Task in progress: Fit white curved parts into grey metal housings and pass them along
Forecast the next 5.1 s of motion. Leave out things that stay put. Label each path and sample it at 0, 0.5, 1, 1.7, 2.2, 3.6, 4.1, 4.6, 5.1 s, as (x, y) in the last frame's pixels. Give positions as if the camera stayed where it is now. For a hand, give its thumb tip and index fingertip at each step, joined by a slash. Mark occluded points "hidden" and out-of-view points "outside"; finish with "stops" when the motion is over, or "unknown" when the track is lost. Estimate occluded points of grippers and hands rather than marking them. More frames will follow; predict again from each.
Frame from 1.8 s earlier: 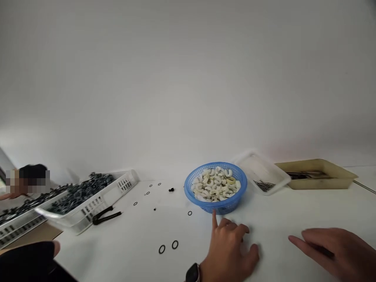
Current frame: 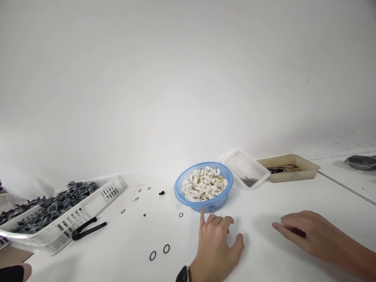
right hand: (276, 223)/(301, 233) (276, 224)/(302, 236) (276, 222)/(301, 238) (276, 222)/(302, 239) (275, 221)/(301, 239) (276, 223)/(302, 235) (275, 223)/(301, 234) (275, 223)/(305, 234) (279, 223)/(311, 237)

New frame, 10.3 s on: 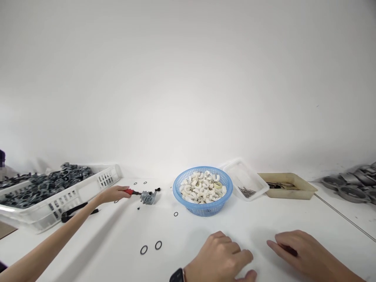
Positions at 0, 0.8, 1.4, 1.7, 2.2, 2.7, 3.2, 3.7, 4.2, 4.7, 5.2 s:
grey metal housing: (149, 197) (152, 195) (167, 177) (219, 218) (222, 243) (246, 267) (246, 263) (239, 252) (247, 257) (241, 262) (244, 264)
white curved plastic part: hidden hidden hidden hidden hidden hidden hidden hidden hidden (224, 212) (239, 255)
left hand: (252, 274)/(246, 262) (153, 195)/(149, 190) (168, 186)/(170, 170) (216, 235)/(212, 210) (236, 273)/(238, 266) outside/(258, 241) outside/(255, 239) (246, 275)/(248, 247) outside/(236, 253) outside/(222, 249) (247, 279)/(230, 242)
right hand: (269, 239)/(293, 254) (270, 236)/(294, 248) (271, 235)/(295, 248) (279, 227)/(306, 241) (283, 222)/(305, 247) (282, 227)/(306, 251) (279, 227)/(303, 237) (216, 189)/(222, 195) (205, 195)/(209, 191) (230, 218)/(216, 208) (261, 225)/(238, 211)

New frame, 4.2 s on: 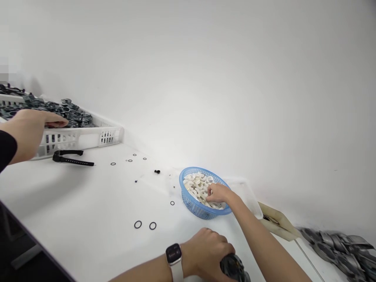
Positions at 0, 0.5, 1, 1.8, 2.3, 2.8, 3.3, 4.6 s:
grey metal housing: (235, 269) (232, 271) (244, 276) (240, 266) (241, 268) (251, 272) (261, 272) (266, 272)
white curved plastic part: hidden (236, 224) (234, 266) (231, 262) (232, 262) (234, 262) (234, 261) (237, 261)
small metal pin: hidden hidden hidden hidden hidden (243, 213) (249, 250) (246, 256)
left hand: outside/(225, 261) outside/(217, 253) outside/(227, 251) outside/(237, 261) outside/(238, 260) (240, 280)/(239, 260) (240, 275)/(237, 261) (245, 280)/(242, 261)
right hand: (206, 197)/(209, 195) (241, 232)/(228, 216) (269, 250)/(247, 228) (234, 208)/(236, 205) (236, 205)/(238, 204) (249, 219)/(243, 216) (249, 253)/(247, 248) (255, 277)/(246, 255)

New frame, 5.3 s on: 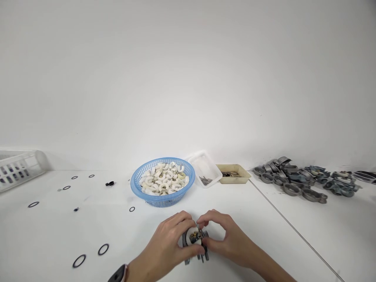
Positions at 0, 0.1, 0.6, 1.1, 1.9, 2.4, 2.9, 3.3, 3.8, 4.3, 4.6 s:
grey metal housing: (196, 243) (196, 243) (200, 241) (319, 225) outside (366, 235) (355, 210) (346, 192) stops
white curved plastic part: (193, 236) (193, 236) (197, 236) (316, 218) outside hidden hidden hidden hidden hidden hidden
left hand: (203, 249)/(200, 233) (204, 248)/(200, 232) (188, 228)/(191, 225) (198, 248)/(198, 236) (205, 255)/(203, 236) (209, 262)/(207, 236) (204, 254)/(204, 233) (193, 232)/(192, 232) (191, 232)/(186, 238) stops
right hand: (207, 240)/(197, 226) (208, 242)/(197, 226) (201, 262)/(193, 220) (310, 219)/(310, 206) (371, 258)/(370, 238) unknown

